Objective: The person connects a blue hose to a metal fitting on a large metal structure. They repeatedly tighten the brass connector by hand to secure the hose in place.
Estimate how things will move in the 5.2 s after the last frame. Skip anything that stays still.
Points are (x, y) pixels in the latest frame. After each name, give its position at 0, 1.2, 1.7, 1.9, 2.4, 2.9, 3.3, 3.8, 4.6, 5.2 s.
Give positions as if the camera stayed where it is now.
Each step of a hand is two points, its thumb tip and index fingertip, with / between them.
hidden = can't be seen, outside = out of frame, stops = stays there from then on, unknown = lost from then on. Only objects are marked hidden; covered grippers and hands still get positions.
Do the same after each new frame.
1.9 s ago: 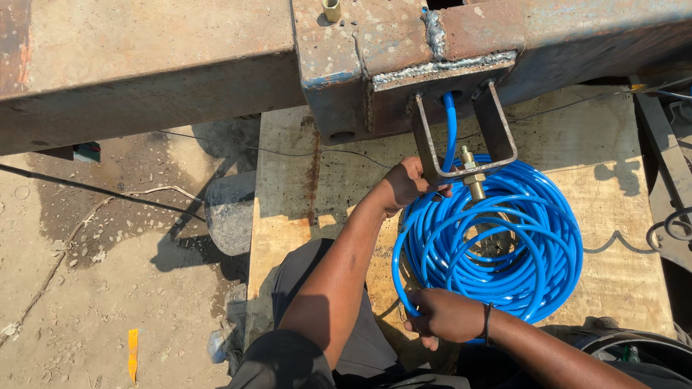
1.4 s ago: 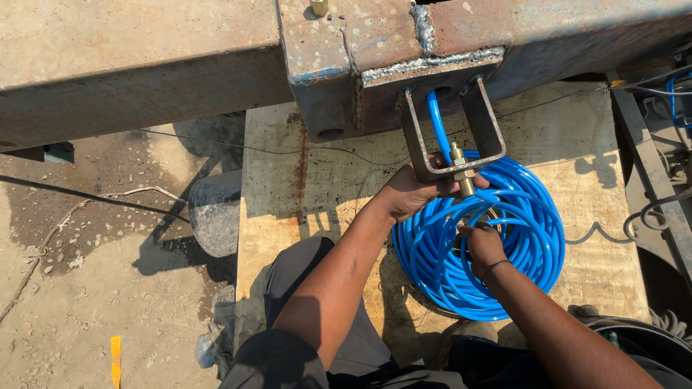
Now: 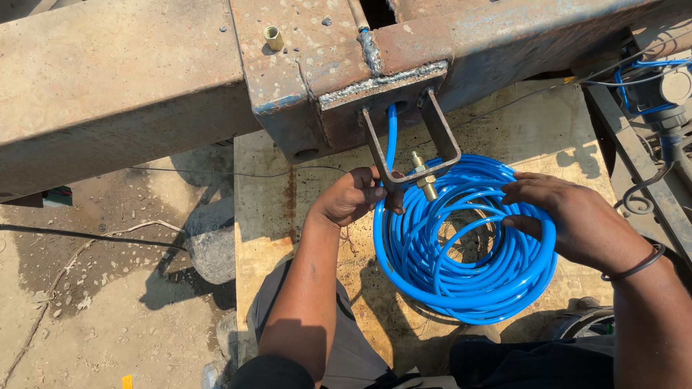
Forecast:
coiled blue hose: (467, 236) (455, 235) (477, 260) (522, 241) (445, 253) (442, 259) (437, 261) (443, 241) (461, 257) (474, 256)
left hand: (382, 192)/(398, 184) (414, 175)/(427, 160) unknown
right hand: (503, 225)/(504, 195) (462, 205)/(479, 162) (453, 211)/(470, 188) (458, 211)/(476, 185) (476, 218)/(496, 176) (462, 221)/(480, 179) (474, 224)/(483, 187) (463, 220)/(477, 191) (461, 225)/(473, 185) (457, 231)/(464, 188)

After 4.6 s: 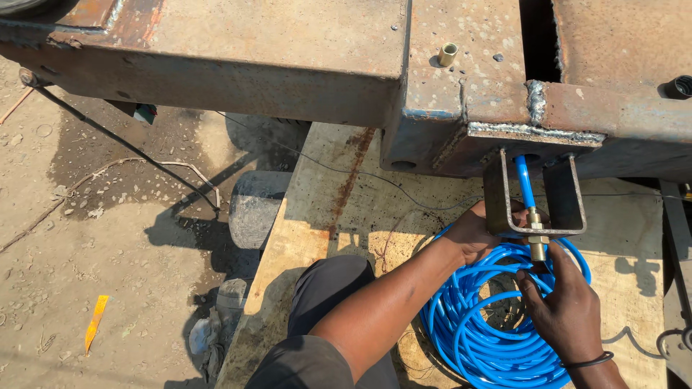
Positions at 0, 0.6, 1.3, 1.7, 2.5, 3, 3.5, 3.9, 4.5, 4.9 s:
coiled blue hose: (506, 305) (518, 309) (494, 306) (491, 306) (517, 305) (531, 303) (537, 301) (547, 302) (549, 301) (560, 297)
left hand: (525, 216)/(533, 215) (524, 210)/(533, 207) (530, 212)/(531, 212) (528, 210)/(526, 216) (518, 209)/(523, 210) (511, 207)/(513, 214) (513, 199)/(509, 209) (513, 195)/(516, 206) (506, 189)/(515, 203) (471, 170)/(523, 183)
right hand: (519, 275)/(544, 242) (508, 279)/(530, 241) (509, 280)/(529, 248) (502, 279)/(526, 240) (515, 275)/(534, 242) (513, 279)/(536, 242) (522, 276)/(543, 244) (528, 277)/(545, 245) (521, 279)/(553, 239) (529, 268)/(601, 220)

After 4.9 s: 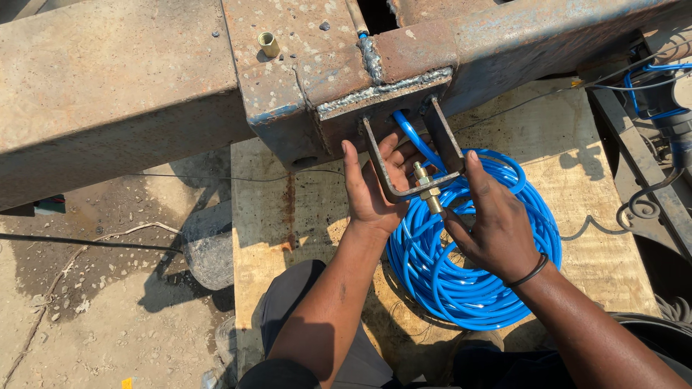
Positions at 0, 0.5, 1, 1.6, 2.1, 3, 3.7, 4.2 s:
left hand: (347, 146)/(410, 135) (370, 143)/(410, 141) (374, 142)/(401, 130) (370, 140)/(404, 133) (367, 138)/(396, 138) (368, 139)/(406, 138) (371, 139)/(405, 140) (367, 137)/(401, 135)
right hand: (447, 217)/(481, 150) (430, 218)/(479, 151) (431, 214)/(482, 153) (438, 216)/(448, 188) (441, 209)/(456, 210) (432, 226)/(458, 165) (436, 213)/(446, 188) (440, 196)/(440, 189)

